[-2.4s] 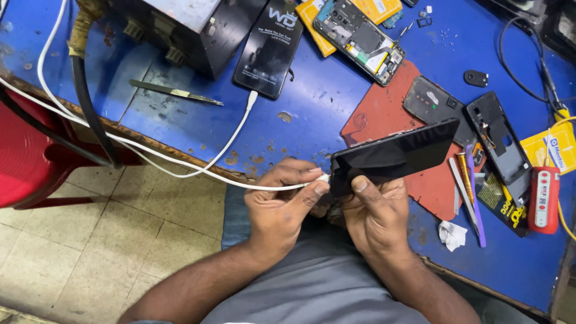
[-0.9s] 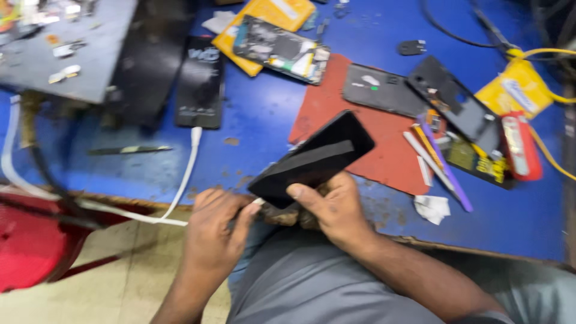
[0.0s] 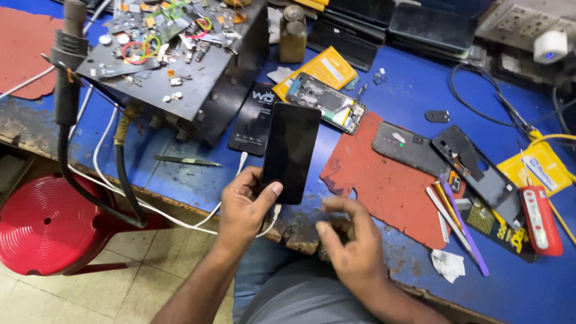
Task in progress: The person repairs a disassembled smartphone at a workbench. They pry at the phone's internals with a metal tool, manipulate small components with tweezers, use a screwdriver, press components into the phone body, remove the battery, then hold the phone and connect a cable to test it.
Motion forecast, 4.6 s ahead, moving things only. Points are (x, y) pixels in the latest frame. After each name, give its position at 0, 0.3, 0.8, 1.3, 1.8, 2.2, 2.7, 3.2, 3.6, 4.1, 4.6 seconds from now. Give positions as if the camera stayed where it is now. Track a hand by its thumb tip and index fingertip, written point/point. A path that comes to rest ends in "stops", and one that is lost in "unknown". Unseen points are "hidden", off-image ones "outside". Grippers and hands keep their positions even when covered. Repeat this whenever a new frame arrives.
black smartphone with exposed battery: (291, 153) (294, 154) (298, 154) (310, 162) (312, 163) (311, 164) (311, 165) (330, 189) (329, 190) (316, 191) (308, 195)
white charging cable: (167, 217) (171, 217) (174, 214) (177, 215) (177, 216) (177, 217) (177, 215) (182, 219) (181, 217) (188, 221) (185, 220)
left hand: (280, 186)/(277, 179) (282, 187)/(279, 180) (285, 187)/(281, 182) (291, 196)/(287, 191) (292, 198)/(287, 194) (291, 197)/(287, 194) (292, 199)/(287, 197) (303, 220)/(301, 214) (309, 224)/(297, 188) (316, 231)/(308, 184) (306, 228)/(317, 204)
right hand: (318, 229)/(326, 207) (310, 274)/(307, 266) (310, 267)/(309, 258) (342, 240)/(340, 233) (353, 237)/(352, 229) (350, 237)/(350, 229) (349, 237)/(348, 229) (339, 225)/(338, 198) (332, 220)/(331, 200) (323, 242)/(326, 212) (342, 205)/(346, 195)

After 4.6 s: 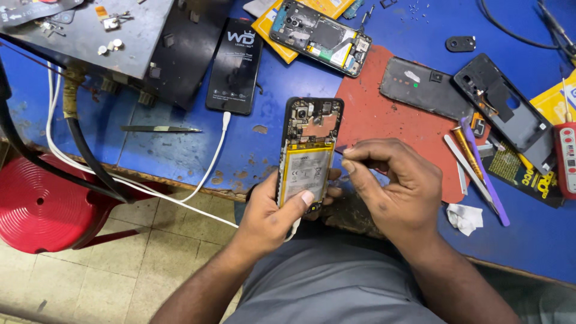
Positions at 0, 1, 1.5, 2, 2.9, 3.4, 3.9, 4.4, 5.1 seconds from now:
black smartphone with exposed battery: (309, 155) (322, 162) (335, 151) (320, 159) (333, 146) (323, 144) (319, 152) (327, 153) (329, 155)
white charging cable: (167, 198) (171, 203) (171, 203) (167, 199) (166, 200) (168, 203) (172, 205) (172, 206) (178, 203)
left hand: (308, 193)/(320, 164) (321, 206)/(314, 151) (333, 198)/(290, 132) (319, 200)/(286, 128) (287, 168)/(296, 156) (282, 166)/(295, 158) (292, 180)/(298, 166) (296, 181)/(300, 165) (291, 178)/(298, 163)
right hand: (349, 165)/(354, 152) (342, 178)/(343, 153) (344, 185)/(334, 156) (342, 200)/(333, 166) (346, 161)/(344, 138) (347, 162)/(340, 135) (339, 159)/(330, 137) (377, 154)/(347, 138) (329, 169)/(329, 142)

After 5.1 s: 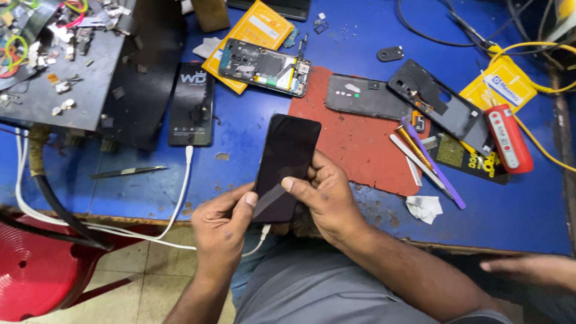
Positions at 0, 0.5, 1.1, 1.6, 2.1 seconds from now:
black smartphone with exposed battery: (285, 168) (285, 169) (267, 166) (264, 164) (270, 169)
left hand: (252, 195)/(259, 180) (253, 196)/(259, 182) (275, 204)/(258, 161) (261, 198)/(271, 173) (268, 204)/(278, 182)
right hand: (286, 181)/(284, 157) (287, 182)/(285, 159) (289, 211)/(291, 157) (310, 173)/(308, 163) (297, 168)/(295, 157)

